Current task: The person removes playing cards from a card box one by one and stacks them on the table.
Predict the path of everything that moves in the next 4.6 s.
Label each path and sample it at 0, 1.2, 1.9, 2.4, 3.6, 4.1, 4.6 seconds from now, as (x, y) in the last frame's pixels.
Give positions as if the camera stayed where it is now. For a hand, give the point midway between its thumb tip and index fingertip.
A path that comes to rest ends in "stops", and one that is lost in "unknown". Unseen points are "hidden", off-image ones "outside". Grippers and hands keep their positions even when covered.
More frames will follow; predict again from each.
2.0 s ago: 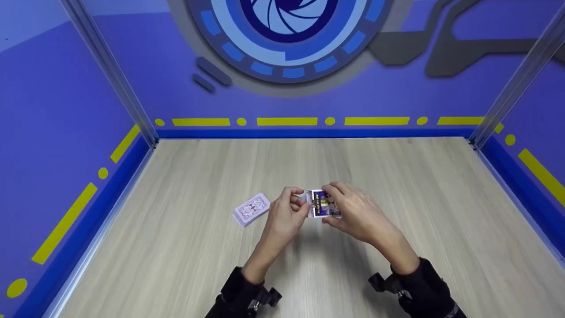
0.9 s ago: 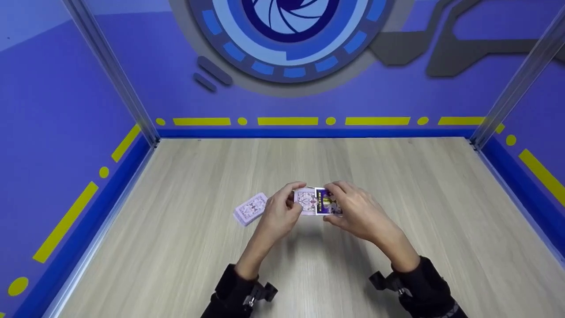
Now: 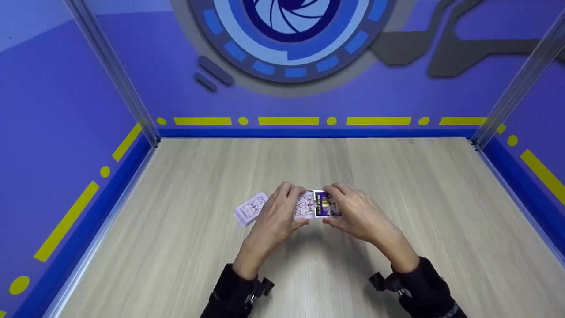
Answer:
pink-backed playing card: (305, 204) (273, 182) (254, 191) (254, 199) (255, 205) (253, 206) (251, 207)
left hand: (310, 209) (275, 189) (256, 196) (254, 205) (257, 212) (277, 188) (309, 199)

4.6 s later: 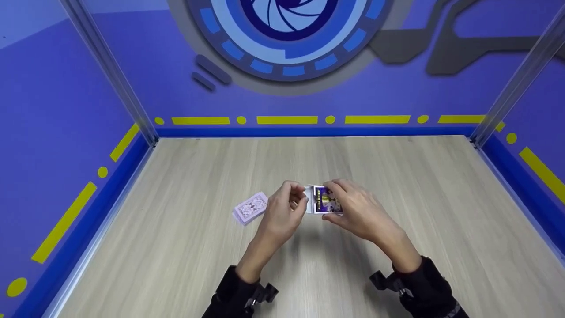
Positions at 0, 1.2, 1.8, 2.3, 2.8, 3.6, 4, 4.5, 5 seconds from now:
pink-backed playing card: hidden (303, 202) (300, 201) (298, 200) (269, 184) (254, 195) (254, 201) (255, 205) (251, 207)
left hand: (308, 199) (303, 196) (307, 206) (301, 203) (270, 190) (256, 201) (256, 208) (257, 211) (262, 190)

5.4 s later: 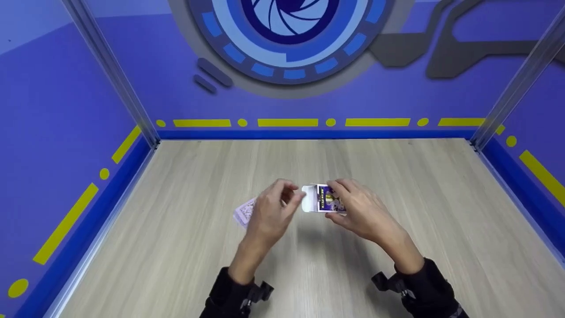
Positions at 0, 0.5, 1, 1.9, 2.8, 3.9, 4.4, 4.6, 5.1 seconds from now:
pink-backed playing card: hidden hidden (307, 205) (302, 203) (290, 196) (258, 194) (256, 201) (256, 203) (256, 207)
left hand: (303, 195) (311, 203) (311, 206) (308, 206) (292, 203) (257, 198) (257, 206) (257, 209) (257, 213)

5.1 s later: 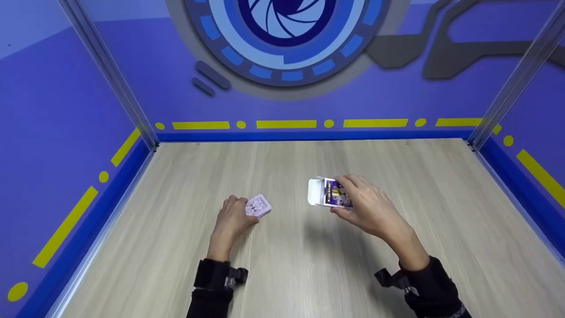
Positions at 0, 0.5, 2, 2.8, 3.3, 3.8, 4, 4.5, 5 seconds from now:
purple card box: (337, 193) (337, 193) (322, 207) (326, 203) (326, 204) (329, 200) (331, 198) stops
pink-backed playing card: hidden hidden (304, 207) (303, 204) (299, 206) (290, 199) (280, 188) (258, 182) (257, 191)
left hand: (256, 214) (258, 198) (307, 211) (302, 202) (305, 209) (288, 203) (279, 194) (258, 190) (258, 197)
right hand: (336, 199) (337, 199) (321, 211) (325, 208) (325, 209) (329, 205) (330, 204) stops

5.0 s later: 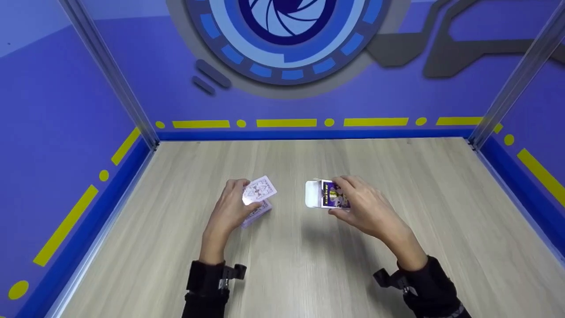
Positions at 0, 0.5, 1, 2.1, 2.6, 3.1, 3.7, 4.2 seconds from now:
purple card box: (335, 194) (334, 194) (334, 194) (332, 196) (324, 202) stops
pink-backed playing card: (258, 190) (254, 200) (255, 206) (247, 210) stops
left hand: (258, 196) (255, 206) (255, 214) (296, 194) (309, 201) (308, 201) (299, 199) (303, 208)
right hand: (334, 200) (334, 200) (333, 200) (332, 201) (323, 207) stops

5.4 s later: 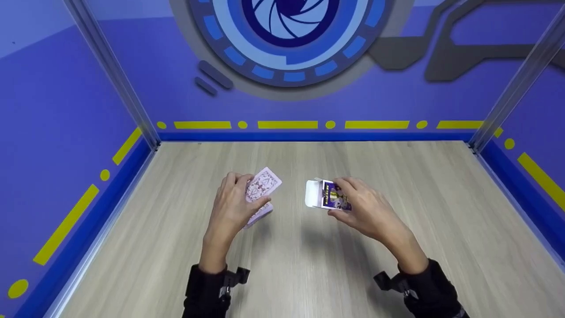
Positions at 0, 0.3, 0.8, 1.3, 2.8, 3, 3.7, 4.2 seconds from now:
purple card box: (335, 196) (335, 195) (335, 196) (334, 196) (334, 197) (332, 199) (324, 206) (327, 204)
pink-backed playing card: (262, 185) (259, 189) (256, 195) (257, 202) hidden (252, 209) stops
left hand: (265, 191) (261, 195) (259, 202) (259, 209) (285, 191) (305, 196) (311, 205) (303, 196)
right hand: (334, 202) (334, 201) (334, 202) (334, 203) (334, 203) (331, 205) (323, 210) (325, 209)

